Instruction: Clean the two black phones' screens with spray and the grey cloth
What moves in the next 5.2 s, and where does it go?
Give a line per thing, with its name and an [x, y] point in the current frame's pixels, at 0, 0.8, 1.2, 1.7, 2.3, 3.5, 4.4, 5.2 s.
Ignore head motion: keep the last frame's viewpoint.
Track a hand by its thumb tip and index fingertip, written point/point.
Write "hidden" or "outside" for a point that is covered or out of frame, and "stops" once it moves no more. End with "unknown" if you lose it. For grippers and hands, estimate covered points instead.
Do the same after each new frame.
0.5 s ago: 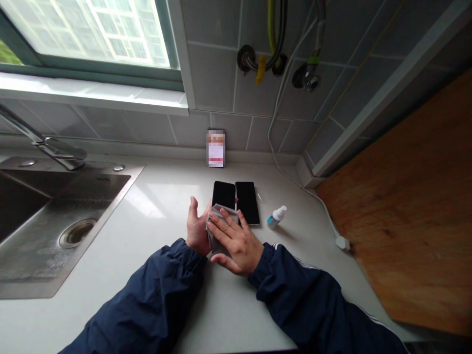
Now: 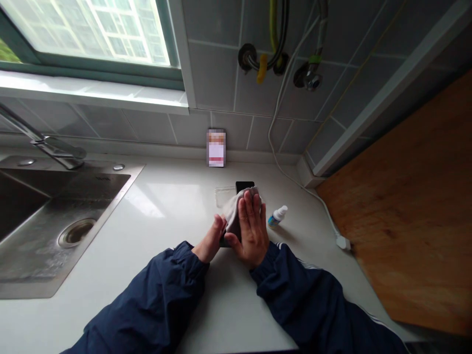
black phone: [233, 224] [223, 207] [223, 206] [228, 224] [219, 207] [228, 209] [225, 211] [217, 207]
grey cloth: [235, 211] [222, 223] [221, 224] [232, 217] [218, 227] [222, 224] [227, 213] [223, 251]
left hand: [216, 210]/[230, 199] [194, 195]/[228, 194] [193, 194]/[229, 196] [210, 198]/[237, 195] [194, 193]/[226, 193] [205, 195]/[229, 198] [205, 194]/[228, 195] [210, 194]/[220, 196]
right hand: [223, 235]/[243, 201] [213, 259]/[210, 223] [212, 265]/[207, 229] [226, 231]/[231, 200] [214, 264]/[208, 234] [214, 258]/[209, 232] [227, 230]/[219, 217] [220, 243]/[214, 241]

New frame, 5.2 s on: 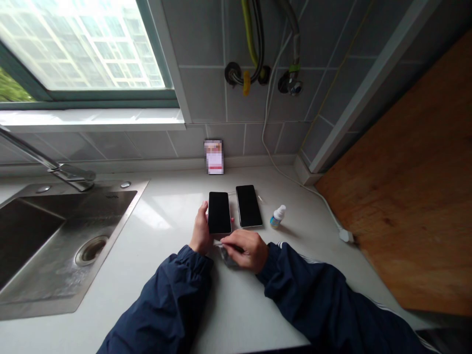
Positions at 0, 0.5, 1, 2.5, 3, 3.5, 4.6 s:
right hand: [225, 247]/[218, 246] [224, 244]/[220, 244] [224, 245]/[219, 244] [222, 248]/[218, 248] [231, 232]/[227, 238] [236, 225]/[238, 233] [246, 216]/[250, 197]

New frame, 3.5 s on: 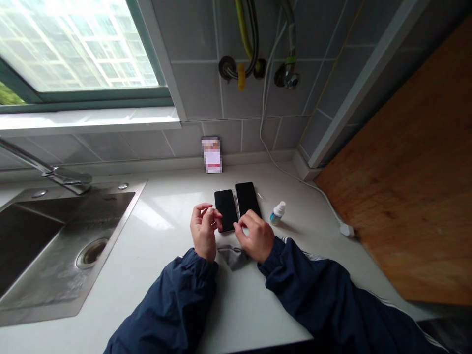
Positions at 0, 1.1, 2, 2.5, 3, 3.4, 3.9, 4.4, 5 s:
black phone: [248, 201] [246, 201] [245, 203] [229, 210] [221, 214] [212, 209] [213, 209] [214, 210] [217, 211]
small white and blue spray bottle: [278, 212] [278, 212] [278, 212] [278, 212] [278, 212] [278, 212] [278, 212] [276, 211] [254, 219]
left hand: [213, 208]/[210, 207] [212, 210]/[210, 209] [210, 208]/[208, 207] [205, 205]/[225, 194] [207, 207]/[233, 204] [197, 205]/[222, 199] [195, 205]/[225, 200] [194, 206]/[228, 202] [200, 205]/[229, 200]
right hand: [236, 223]/[238, 231] [246, 213]/[249, 194] [258, 207]/[249, 198] [247, 213]/[238, 212] [239, 224]/[230, 223] [258, 229]/[246, 223] [291, 201]/[285, 191] [274, 219]/[277, 215] [258, 218]/[255, 198]

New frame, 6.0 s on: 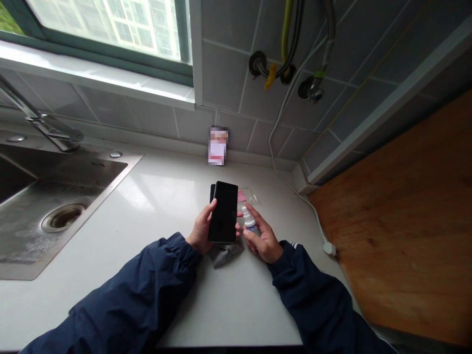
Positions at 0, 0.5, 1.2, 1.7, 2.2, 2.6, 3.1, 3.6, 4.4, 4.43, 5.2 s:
black phone: [224, 211] [226, 212] [227, 214] [230, 217] [231, 217] [233, 218] [231, 217] [219, 207] [215, 203] stops
small white and blue spray bottle: [250, 222] [248, 227] [250, 222] [254, 222] [255, 221] [260, 217] [258, 218] [244, 232] [273, 216] [273, 215] [265, 209]
left hand: [216, 200]/[240, 213] [218, 201]/[242, 214] [219, 201]/[243, 211] [224, 204]/[244, 225] [224, 205]/[246, 222] [227, 206]/[247, 225] [223, 203]/[246, 222] [206, 194]/[235, 202] [200, 193]/[226, 192] stops
right hand: [244, 231]/[244, 206] [243, 235]/[238, 214] [244, 230]/[244, 206] [245, 225]/[246, 209] [245, 222]/[250, 200] [250, 220]/[254, 202] [248, 223]/[251, 204] [241, 237]/[235, 222] [261, 212]/[266, 216] [260, 212]/[265, 216] [263, 235]/[267, 231]

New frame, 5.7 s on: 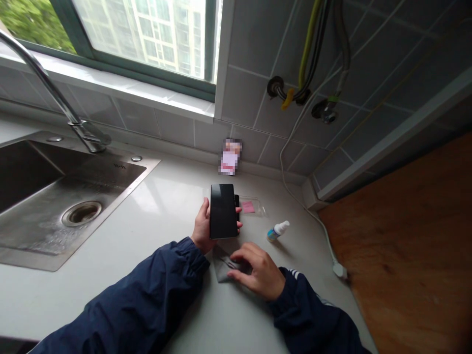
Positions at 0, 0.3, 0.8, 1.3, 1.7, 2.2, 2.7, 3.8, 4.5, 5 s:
black phone: [223, 210] [223, 212] [234, 222] [233, 222] [237, 228] [241, 232] [232, 216] [238, 228] [239, 218] [238, 227]
grey cloth: [230, 265] [236, 261] [248, 238] [239, 214] [245, 208] [251, 210] [236, 229] [236, 221] [222, 241] [232, 227]
left hand: [209, 198]/[235, 201] [209, 198]/[235, 201] [223, 205]/[244, 208] [220, 205]/[241, 209] [229, 212]/[245, 210] [234, 218]/[251, 212] [218, 204]/[243, 209] [221, 206]/[246, 212] [217, 203]/[252, 213] [226, 208]/[251, 216]
right hand: [229, 270]/[232, 263] [245, 252]/[247, 257] [256, 230]/[257, 233] [229, 247]/[228, 220] [231, 248]/[240, 215] [239, 239]/[251, 211] [223, 273]/[220, 245] [232, 247]/[235, 217] [221, 267]/[216, 240] [228, 253]/[228, 222]

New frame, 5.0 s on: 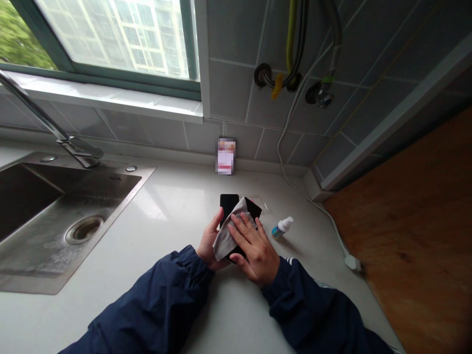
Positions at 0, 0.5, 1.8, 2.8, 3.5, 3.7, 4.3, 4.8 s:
black phone: [239, 228] [236, 226] [224, 212] [226, 211] [232, 212] stops
grey cloth: [232, 230] [233, 227] [229, 233] [221, 242] stops
left hand: [225, 210]/[253, 215] [224, 209]/[250, 212] [210, 203]/[238, 203] [209, 204]/[236, 201] stops
right hand: [230, 257]/[228, 225] [230, 255]/[230, 223] [228, 257]/[226, 229] [221, 270]/[221, 234] [219, 274]/[219, 237] [219, 274]/[220, 236] [219, 278]/[218, 238] [220, 278]/[221, 236]

